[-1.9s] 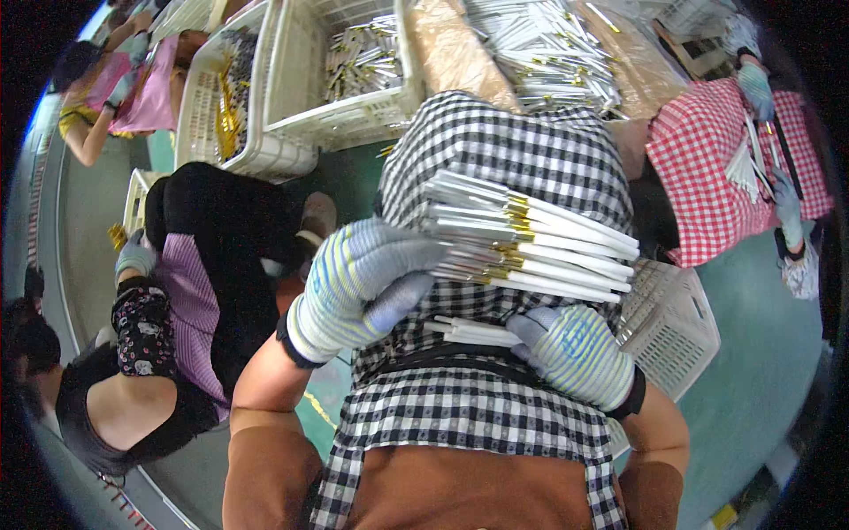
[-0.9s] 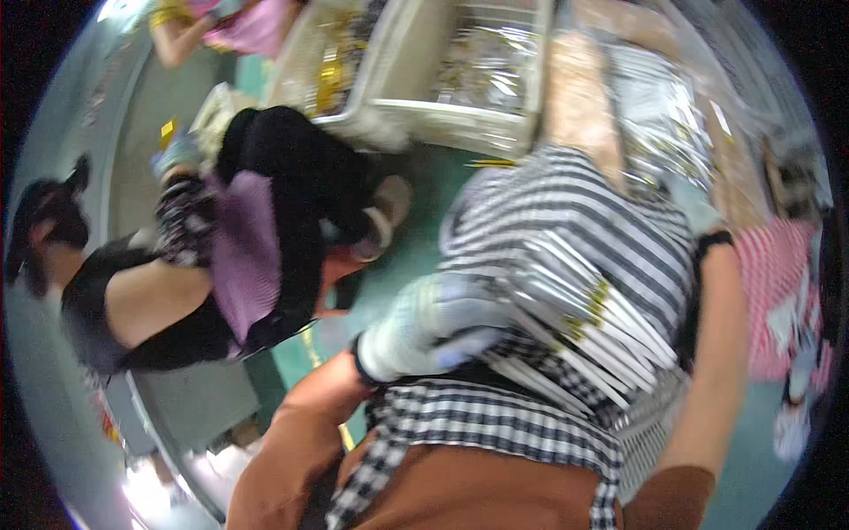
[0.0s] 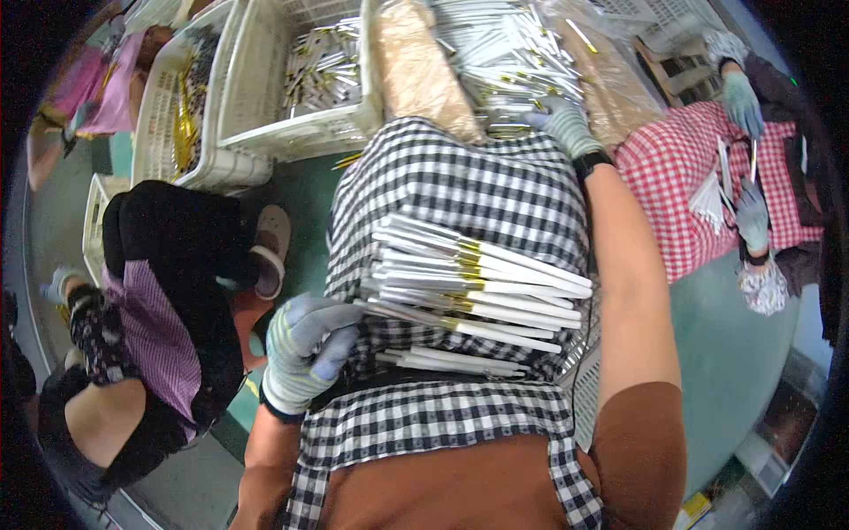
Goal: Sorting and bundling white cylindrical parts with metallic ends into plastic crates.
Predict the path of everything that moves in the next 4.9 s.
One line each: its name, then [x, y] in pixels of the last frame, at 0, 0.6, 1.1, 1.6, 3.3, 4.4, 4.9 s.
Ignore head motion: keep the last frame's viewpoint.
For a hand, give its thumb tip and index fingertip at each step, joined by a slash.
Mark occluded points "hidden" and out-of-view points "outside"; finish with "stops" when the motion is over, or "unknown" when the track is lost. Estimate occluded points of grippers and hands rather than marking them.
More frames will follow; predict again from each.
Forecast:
handful of silver caps with gold ends: hidden [605, 114] [495, 365] [450, 411] [335, 416] [397, 408] [388, 415]
white pen barrel: hidden hidden hidden hidden hidden [530, 419] [512, 395]
left hand: [352, 332]/[354, 315] [355, 330]/[357, 312] [482, 353]/[534, 345] [310, 485]/[372, 431] [362, 459]/[381, 408] [400, 417]/[414, 378] [383, 416]/[397, 382]
right hand: [521, 120]/[536, 103] [631, 79]/[621, 85] [565, 320]/[492, 299] [477, 351]/[437, 341] [488, 382]/[475, 357] [533, 458]/[543, 419] [532, 420]/[526, 404]

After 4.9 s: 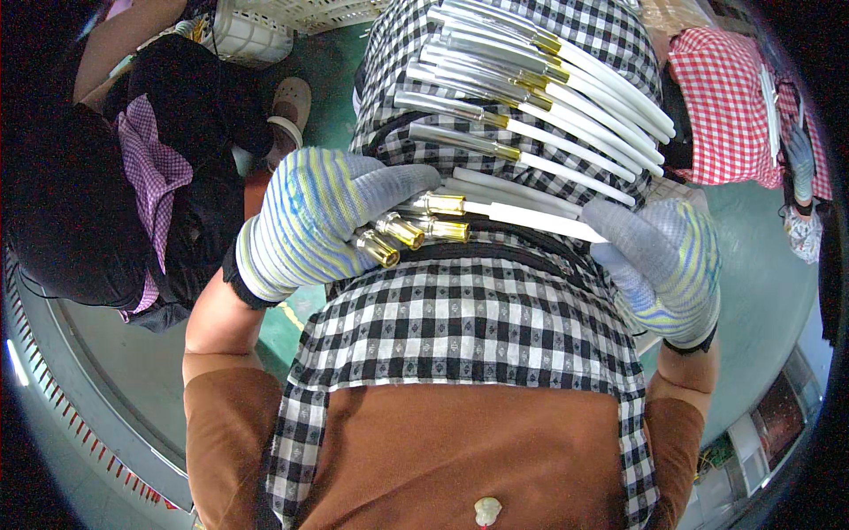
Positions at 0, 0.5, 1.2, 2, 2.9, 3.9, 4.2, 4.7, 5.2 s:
handful of silver caps with gold ends: [411, 225] [427, 219] [350, 114] [394, 161] [452, 184] [415, 149] [424, 136] [388, 113] [394, 121]
white pen barrel: [570, 228] [550, 203] [583, 138] stops
white pen barrel: hidden hidden hidden [601, 130] [538, 171] [544, 154] stops
white pen barrel: hidden hidden hidden hidden hidden hidden hidden [525, 129] [581, 171]
left hand: [403, 232]/[431, 168] [402, 181]/[435, 145] [386, 108]/[400, 57] [405, 163]/[441, 109] [426, 160]/[460, 125] [431, 138]/[450, 83] [440, 145]/[448, 74] [426, 122]/[438, 83] [461, 135]/[460, 99]
right hand: [602, 253]/[598, 220] [588, 227]/[586, 200] [561, 204]/[542, 169] [628, 240]/[601, 207] [563, 193]/[544, 154] [533, 197]/[515, 161] [540, 200]/[537, 182] [592, 163]/[583, 117] [621, 195]/[621, 151]

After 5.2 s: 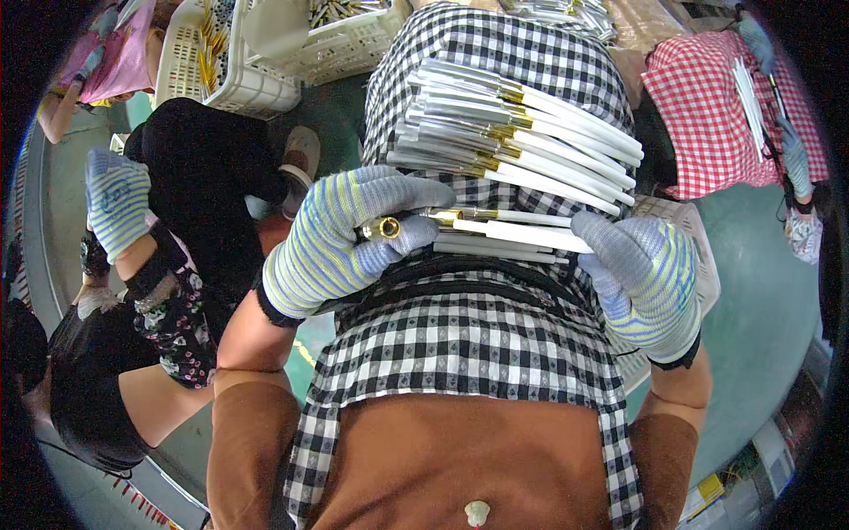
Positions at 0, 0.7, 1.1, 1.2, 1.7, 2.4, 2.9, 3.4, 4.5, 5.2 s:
bundle of white pens with silver and gold caps: [517, 132] [517, 132] [517, 132] [517, 132] [517, 132] [517, 132] [517, 132] [517, 132] [517, 132] [557, 158]
handful of silver caps with gold ends: [387, 228] [411, 250] [359, 234] [368, 235] [406, 221] [474, 209] [500, 232] [491, 233] [480, 260] hidden
white pen barrel: [550, 238] [531, 230] [562, 225] stops
white pen barrel: hidden hidden [475, 251] [475, 251] [647, 259] [565, 222] [553, 238] [560, 231] [539, 269] [553, 258]
white plastic tube: hidden hidden [487, 261] [487, 261] [717, 251] [710, 284] [622, 315] [662, 338] [643, 305] [674, 94]
left hand: [439, 237]/[439, 195] [421, 228]/[439, 188] [410, 241]/[384, 179] [421, 251]/[394, 184] [443, 242]/[446, 189] [484, 233]/[479, 201] [485, 249]/[494, 212] [481, 249]/[497, 204] [461, 268]/[474, 239] [525, 207]/[558, 95]
right hand: [587, 254]/[579, 222] [564, 253]/[562, 231] [545, 276]/[527, 248] [537, 270]/[518, 244] [608, 281]/[606, 253] [639, 234]/[621, 215] [569, 249]/[561, 222] [611, 248]/[607, 214] [574, 280]/[571, 268] [632, 140]/[633, 112]

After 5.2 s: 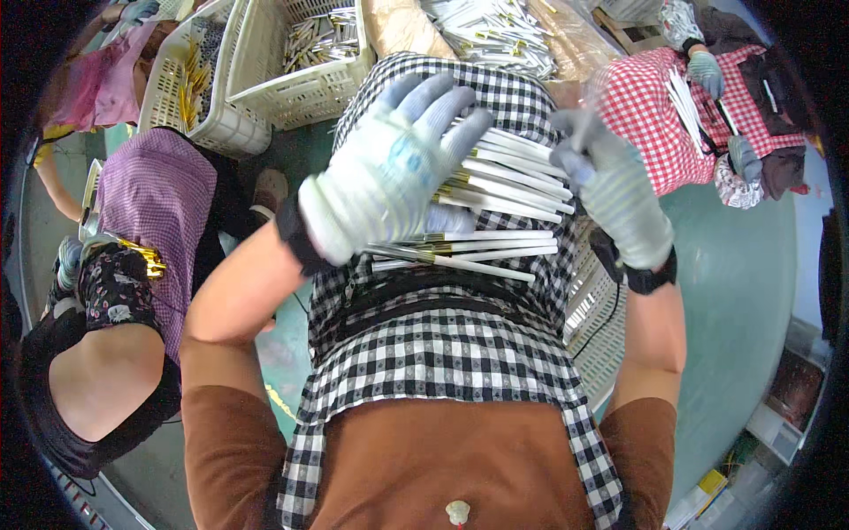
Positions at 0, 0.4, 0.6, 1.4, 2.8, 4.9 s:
bundle of white pens with silver and gold caps: [484, 172] [478, 228] [472, 228] [477, 241] [614, 246] [593, 285]
white plastic tube: [590, 99] [467, 123] [482, 141] stops
left hand: [459, 225]/[483, 117] [447, 258]/[464, 182] [434, 250]/[460, 177] [447, 273]/[457, 210] [626, 244]/[611, 233] [406, 175]/[426, 153]
right hand: [556, 150]/[556, 125] [518, 132]/[517, 103] [541, 205]/[545, 188] [495, 265]/[463, 219] [623, 244]/[603, 218] [549, 247]/[553, 246]

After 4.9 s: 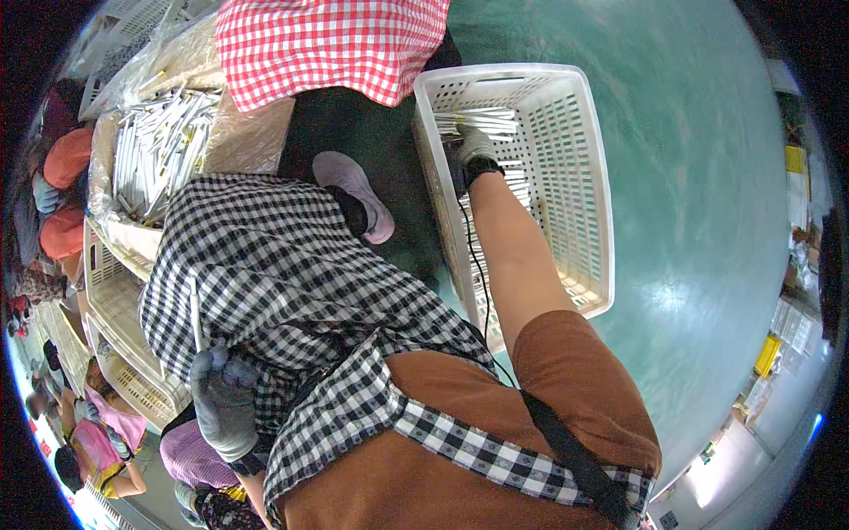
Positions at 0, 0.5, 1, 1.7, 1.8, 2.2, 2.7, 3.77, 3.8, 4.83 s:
bundle of white pens with silver and gold caps: [478, 126] [431, 135] [445, 139] hidden hidden hidden hidden hidden hidden hidden
cream slotted plastic crate: [119, 291] [119, 291] [119, 291] [119, 291] [119, 291] [119, 291] [145, 305] [155, 346] [153, 346] [74, 410]
pile of silver caps with gold ends: [126, 327] [126, 327] [126, 327] [126, 327] [126, 327] [126, 327] [126, 327] [135, 341] [134, 341] [79, 421]
left hand: [200, 435]/[194, 385] [196, 427]/[194, 377] [195, 417]/[197, 374] [163, 447]/[147, 425] [146, 427]/[138, 408] [122, 370]/[120, 361] [182, 395]/[184, 399] [197, 395]/[187, 355] [198, 397]/[185, 356] [164, 529]/[143, 492]
right hand: [407, 151]/[411, 144] [412, 148]/[429, 127] [405, 173]/[403, 148] [415, 78]/[462, 46] [327, 145]/[357, 90] [232, 337]/[203, 330] [194, 364]/[157, 359] [135, 398]/[132, 378] [135, 399]/[132, 379] [121, 505]/[118, 485]

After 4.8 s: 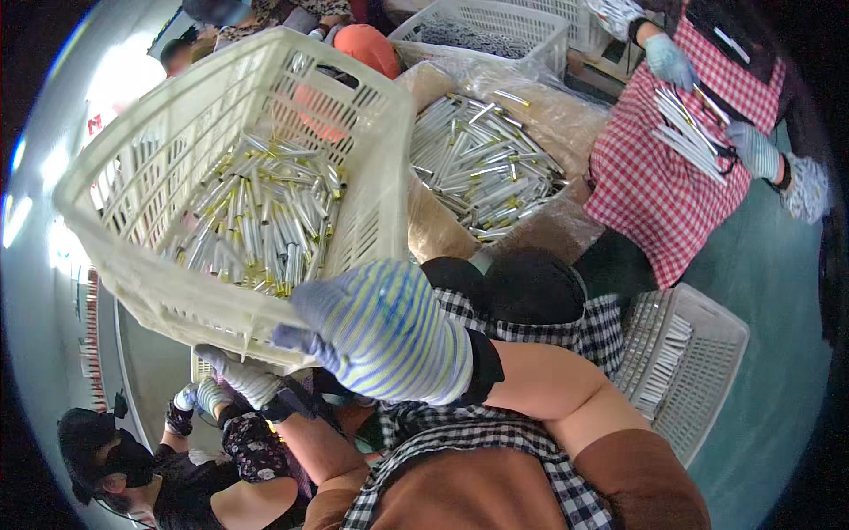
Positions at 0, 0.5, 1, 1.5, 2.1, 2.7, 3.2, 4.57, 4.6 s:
cream slotted plastic crate: [245, 199] [303, 159] [320, 126] [308, 121] [295, 124] [258, 214] [287, 259] [333, 266] [334, 266]
pile of silver caps with gold ends: [259, 215] [370, 158] [394, 143] [392, 131] [480, 153] stops
left hand: [198, 357]/[218, 315] [147, 268]/[157, 225] [128, 215]/[157, 180] [109, 212]/[131, 175] [85, 214]/[109, 179] [151, 317]/[159, 281] [239, 321]/[251, 296] [326, 340]/[332, 310] [328, 340]/[338, 310]
right hand: [290, 336]/[319, 323] [375, 268]/[399, 266] [405, 268]/[416, 258] [412, 271]/[408, 257] [399, 292]/[391, 277] [391, 242]/[389, 249] [371, 195]/[372, 198] [403, 249]/[412, 234] [403, 245]/[413, 231]

